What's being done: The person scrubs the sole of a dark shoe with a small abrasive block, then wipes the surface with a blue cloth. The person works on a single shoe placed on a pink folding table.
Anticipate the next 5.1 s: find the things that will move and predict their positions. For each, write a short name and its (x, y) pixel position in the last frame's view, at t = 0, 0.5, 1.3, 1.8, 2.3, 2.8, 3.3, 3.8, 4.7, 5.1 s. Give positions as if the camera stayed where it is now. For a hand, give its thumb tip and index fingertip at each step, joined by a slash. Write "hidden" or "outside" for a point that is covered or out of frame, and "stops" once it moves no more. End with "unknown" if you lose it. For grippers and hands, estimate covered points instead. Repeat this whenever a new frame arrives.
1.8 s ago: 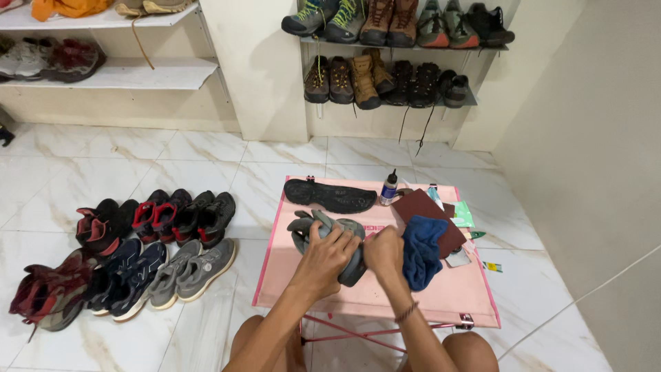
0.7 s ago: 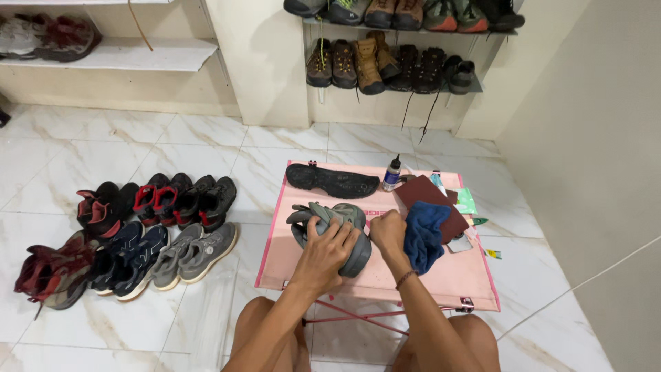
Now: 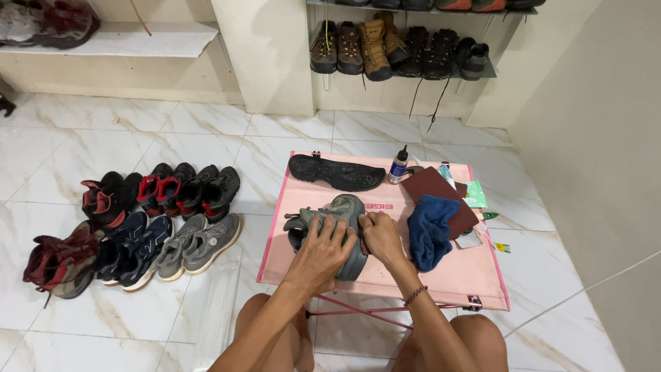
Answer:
gray shoe: (339, 229) (337, 226) (337, 225) (341, 223) (341, 223) (337, 221) (339, 223) (340, 225) (339, 217) (338, 215)
folded sandpaper piece with white backing: (364, 244) (362, 262) (363, 250) (364, 242) hidden hidden hidden hidden (347, 256) (352, 239)
left hand: (324, 271)/(350, 232) (324, 271)/(348, 231) (327, 270)/(349, 228) (327, 265)/(344, 220) (324, 256)/(335, 212) (320, 254)/(330, 211) (322, 254)/(337, 213) (326, 258)/(338, 214) (318, 247)/(332, 211) (319, 245)/(331, 210)
right hand: (362, 215)/(361, 232) (362, 223)/(363, 234) (363, 224)/(364, 238) (358, 206)/(356, 219) (364, 204)/(357, 214) (362, 204)/(356, 214) (363, 209)/(355, 226) (367, 198)/(360, 212) (363, 211)/(354, 237) (354, 222)/(347, 238)

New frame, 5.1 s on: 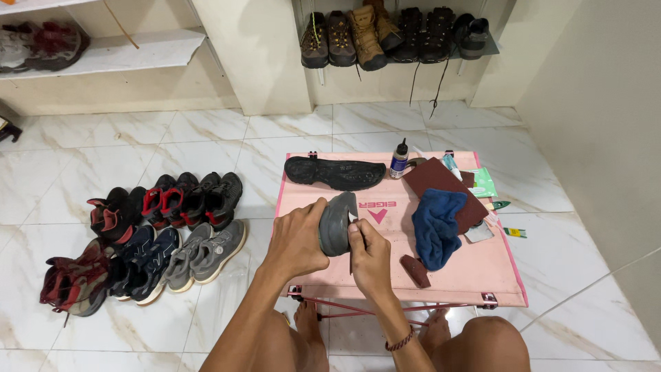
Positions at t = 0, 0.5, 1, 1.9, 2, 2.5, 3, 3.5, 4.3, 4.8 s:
gray shoe: (334, 223) (333, 225) (339, 226) (339, 228) (340, 227) (342, 228) (339, 228) (336, 226) (341, 237) (344, 240)
folded sandpaper piece with white backing: (351, 246) (347, 255) (347, 253) (349, 249) (349, 249) (350, 251) (351, 252) (409, 235) (367, 269) (365, 265)
left hand: (316, 256)/(326, 218) (321, 255)/(327, 218) (325, 258)/(334, 217) (323, 260)/(332, 221) (325, 259)/(335, 219) (327, 258)/(338, 217) (321, 259)/(332, 222) (307, 262)/(322, 213) (312, 271)/(332, 224) (323, 276)/(341, 228)
right hand: (353, 228)/(346, 245) (353, 227)/(348, 244) (360, 212)/(356, 228) (354, 227)/(347, 245) (358, 198)/(356, 215) (362, 219)/(360, 236) (356, 225)/(348, 243) (415, 223)/(411, 230) (369, 239)/(364, 265) (361, 219)/(362, 237)

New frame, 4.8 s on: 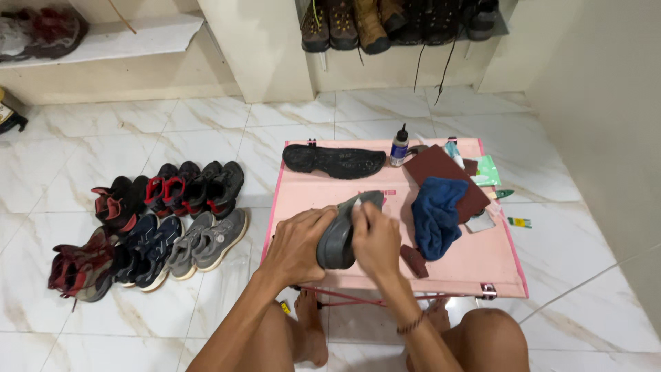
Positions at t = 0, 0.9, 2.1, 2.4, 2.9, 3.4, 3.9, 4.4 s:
folded sandpaper piece with white backing: (361, 255) (357, 247) hidden hidden (378, 229) (359, 265) (382, 215) (390, 246)
left hand: (319, 265)/(338, 217) (323, 268)/(345, 221) (326, 262)/(344, 222) (328, 264)/(350, 225) (331, 266)/(348, 222) (329, 268)/(345, 222) (324, 265)/(342, 222) (339, 258)/(341, 196)
right hand: (357, 208)/(359, 226) (363, 221)/(364, 242) (362, 219)/(365, 239) (372, 219)/(370, 234) (382, 215)/(377, 229) (361, 232)/(361, 260) (394, 193)/(389, 211) (398, 222)/(389, 243)

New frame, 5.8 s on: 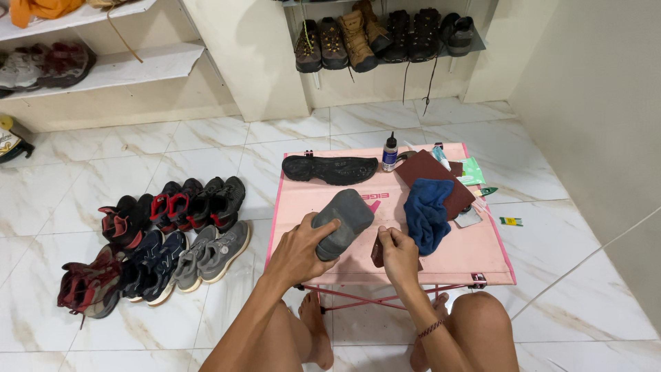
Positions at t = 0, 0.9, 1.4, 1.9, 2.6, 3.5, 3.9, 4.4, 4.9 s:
folded sandpaper piece with white backing: (379, 249) (388, 234) (387, 235) (374, 243) hidden hidden hidden hidden hidden
left hand: (334, 260)/(339, 224) (335, 260)/(337, 215) (335, 258)/(333, 210) (332, 252)/(327, 202) (334, 257)/(340, 210) (325, 254)/(332, 208) (324, 255)/(331, 208) (323, 256)/(332, 210) (332, 258)/(337, 211)
right hand: (382, 229)/(376, 248) (397, 217)/(390, 231) (394, 219)/(389, 231) (377, 224)/(379, 249) (357, 202)/(358, 222) (349, 200)/(353, 219) (346, 217)/(350, 236) (353, 200)/(354, 219) (360, 198)/(359, 212)

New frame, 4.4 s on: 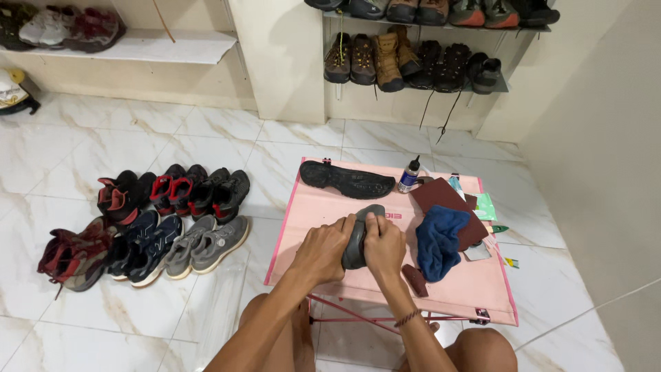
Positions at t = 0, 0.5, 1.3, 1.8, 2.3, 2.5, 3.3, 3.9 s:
folded sandpaper piece with white backing: hidden hidden (392, 244) (382, 253) (406, 256) (395, 253) (376, 252) (372, 257)
right hand: (372, 215)/(369, 234) (378, 214)/(374, 227) (399, 227)/(391, 240) (392, 245)/(379, 248) (404, 258)/(398, 249) (392, 261)/(396, 251) (368, 249)/(386, 245) (371, 246)/(382, 264)

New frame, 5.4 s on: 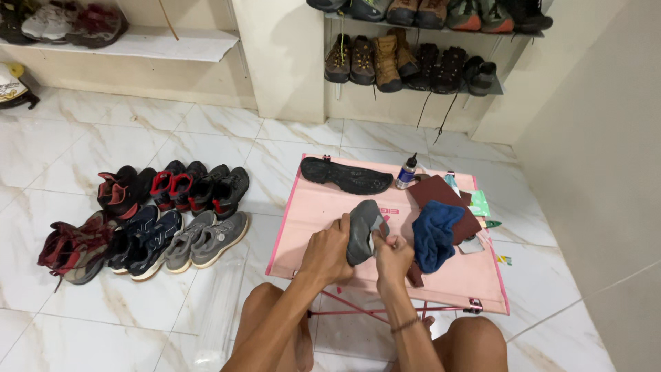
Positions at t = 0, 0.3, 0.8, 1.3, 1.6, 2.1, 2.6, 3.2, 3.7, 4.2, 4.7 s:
gray shoe: (362, 230) (361, 228) (360, 229) (358, 230) (359, 228) (361, 228) (362, 231) (364, 227) (388, 196) (401, 194) (379, 189)
folded sandpaper piece with white backing: (379, 234) (377, 229) (366, 242) (358, 234) (359, 230) (404, 244) (388, 246) (383, 257) (384, 262) stops
left hand: (343, 265)/(346, 218) (342, 261)/(344, 216) (340, 263)/(340, 216) (340, 263)/(342, 216) (340, 266)/(344, 216) (345, 263)/(341, 214) (353, 268)/(356, 220) (355, 266)/(358, 223) (371, 242)/(363, 210) (379, 260)/(377, 219) (369, 239)/(353, 204)
right hand: (375, 234)/(383, 244) (374, 232)/(382, 241) (361, 242)/(368, 253) (359, 236)/(370, 243) (361, 234)/(370, 241) (404, 240)/(406, 250) (404, 245)/(392, 255) (382, 257)/(396, 259) (392, 230)/(384, 223) (386, 225)/(395, 215) (371, 218)/(393, 199)

